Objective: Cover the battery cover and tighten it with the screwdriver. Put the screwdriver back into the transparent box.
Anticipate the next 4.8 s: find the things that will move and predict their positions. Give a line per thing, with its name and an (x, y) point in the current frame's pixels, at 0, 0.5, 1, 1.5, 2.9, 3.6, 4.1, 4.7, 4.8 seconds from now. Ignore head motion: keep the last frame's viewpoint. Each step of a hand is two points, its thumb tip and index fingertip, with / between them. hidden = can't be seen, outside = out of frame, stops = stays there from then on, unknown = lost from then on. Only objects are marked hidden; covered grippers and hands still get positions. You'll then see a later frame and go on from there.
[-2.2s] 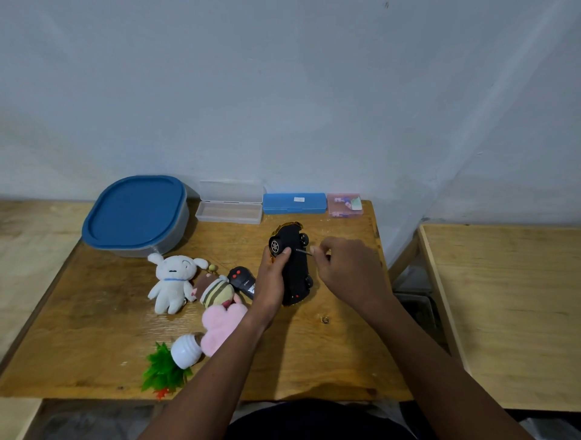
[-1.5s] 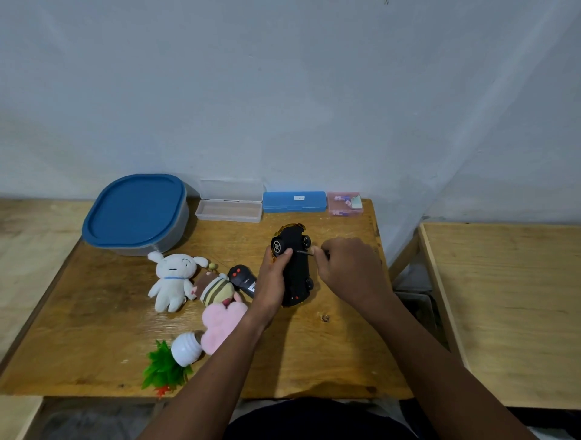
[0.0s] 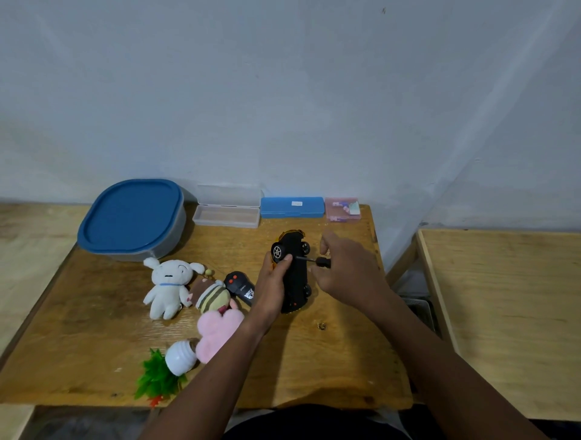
yellow toy car: (292, 270) (295, 274) (294, 274) (297, 276) (303, 262) (299, 256) (298, 265) (292, 265) (292, 265)
small black-handled screwdriver: (318, 261) (315, 263) (314, 262) (321, 267) (330, 252) (335, 259) (315, 238) (233, 214) (232, 214)
left hand: (292, 251)/(291, 243) (294, 259)/(296, 250) (293, 255)/(293, 248) (294, 258)/(294, 250) (287, 253)/(305, 253) (312, 254)/(287, 239) (295, 243)/(271, 227) (230, 222)/(195, 189) (229, 222)/(194, 187)
right hand: (310, 262)/(320, 255) (315, 249)/(328, 264) (315, 252)/(325, 264) (318, 268)/(321, 262) (317, 258)/(318, 264) (332, 262)/(328, 265) (321, 242)/(312, 240) (240, 214)/(238, 209) (239, 215)/(237, 211)

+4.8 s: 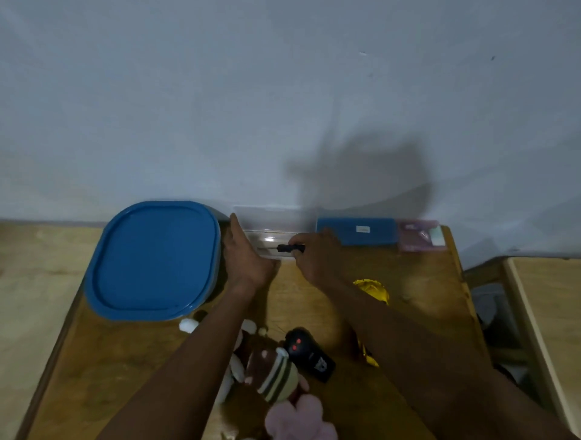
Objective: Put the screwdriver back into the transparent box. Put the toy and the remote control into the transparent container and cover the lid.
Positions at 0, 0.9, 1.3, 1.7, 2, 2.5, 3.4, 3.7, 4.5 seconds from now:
blue container lid: (153, 260) (153, 260) (153, 260) (153, 260) (153, 260) (153, 260) (152, 262) (156, 261) (98, 283)
left hand: (282, 262)/(232, 213) (267, 260)/(250, 232) (270, 250)/(248, 232) (270, 247)/(249, 228) (269, 243)/(248, 224) (273, 247)/(251, 221) (88, 292)/(75, 294) (94, 283)/(83, 289) (11, 311)/(8, 301)
right hand: (293, 249)/(288, 242) (304, 252)/(307, 241) (306, 252)/(305, 241) (305, 247)/(302, 238) (305, 247)/(303, 241) (309, 250)/(306, 239) (198, 268)/(205, 267) (203, 267)/(208, 267) (135, 309)/(141, 289)

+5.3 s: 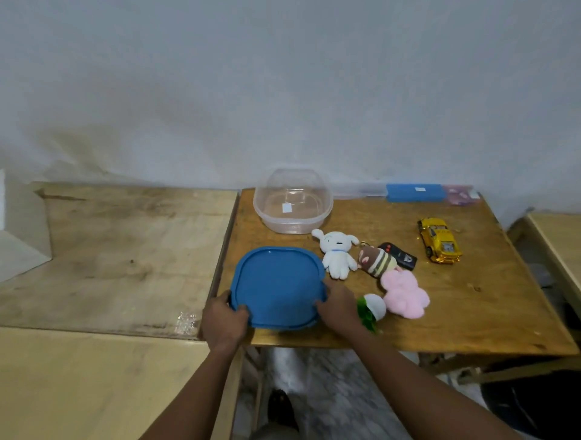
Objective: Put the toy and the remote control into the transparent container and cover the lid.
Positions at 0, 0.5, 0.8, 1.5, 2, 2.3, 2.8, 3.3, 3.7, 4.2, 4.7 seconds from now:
white plush dog: (337, 252) (337, 252) (337, 252) (339, 243) (302, 193) (286, 192) (285, 194) (276, 196) stops
black remote control: (398, 255) (398, 255) (398, 255) (391, 241) (357, 176) (321, 174) (307, 188) stops
striped plush bee with pink flower: (391, 278) (391, 278) (391, 278) (391, 278) (391, 278) (391, 278) (391, 278) (391, 278) (391, 278) (379, 279) (361, 231)
small artificial plant in white pot: (369, 310) (369, 310) (369, 310) (369, 310) (369, 310) (369, 310) (369, 310) (369, 310) (369, 310) (367, 316) (324, 236)
left hand: (243, 309)/(239, 302) (284, 272)/(273, 256) (341, 258)/(328, 239) (355, 248)/(333, 224) (314, 200)/(294, 173) (291, 194)/(280, 173) (282, 193)/(279, 177) (318, 216)/(311, 204) (393, 282)/(373, 274) (384, 314)/(368, 290) (332, 236)/(321, 215)
right hand: (316, 302)/(317, 290) (332, 266)/(330, 256) (383, 253)/(381, 245) (394, 245)/(392, 238) (365, 182)/(363, 168) (331, 178)/(326, 167) (313, 185)/(311, 184) (344, 210)/(344, 197) (391, 287)/(373, 242) (390, 297)/(363, 259) (365, 230)/(357, 209)

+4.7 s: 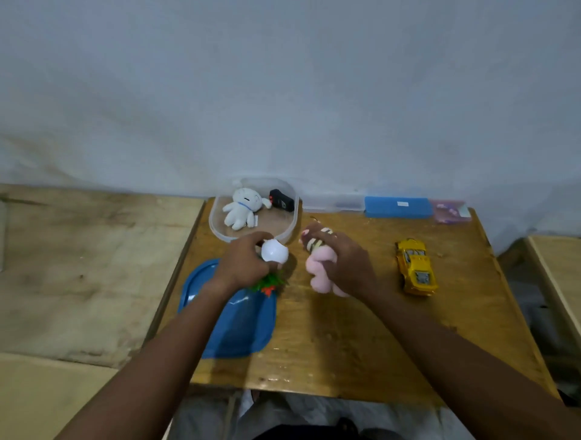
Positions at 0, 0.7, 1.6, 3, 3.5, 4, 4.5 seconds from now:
blue container lid: (231, 310) (231, 310) (231, 310) (255, 220) (255, 211) stops
striped plush bee with pink flower: (320, 258) (269, 218) (260, 212) hidden hidden hidden hidden
small artificial plant in white pot: (271, 266) (247, 229) (233, 224) hidden hidden hidden hidden
left hand: (279, 268)/(272, 240) (255, 228)/(259, 221) (225, 241)/(221, 222) (214, 214)/(210, 202) (216, 199)/(216, 193) (219, 197)/(219, 205) (220, 198)/(221, 202)
right hand: (323, 259)/(315, 234) (263, 221)/(261, 199) (266, 226)/(269, 225) (296, 223)/(299, 213) (294, 209)/(300, 204) (292, 204)/(292, 207) (291, 204)/(292, 209)

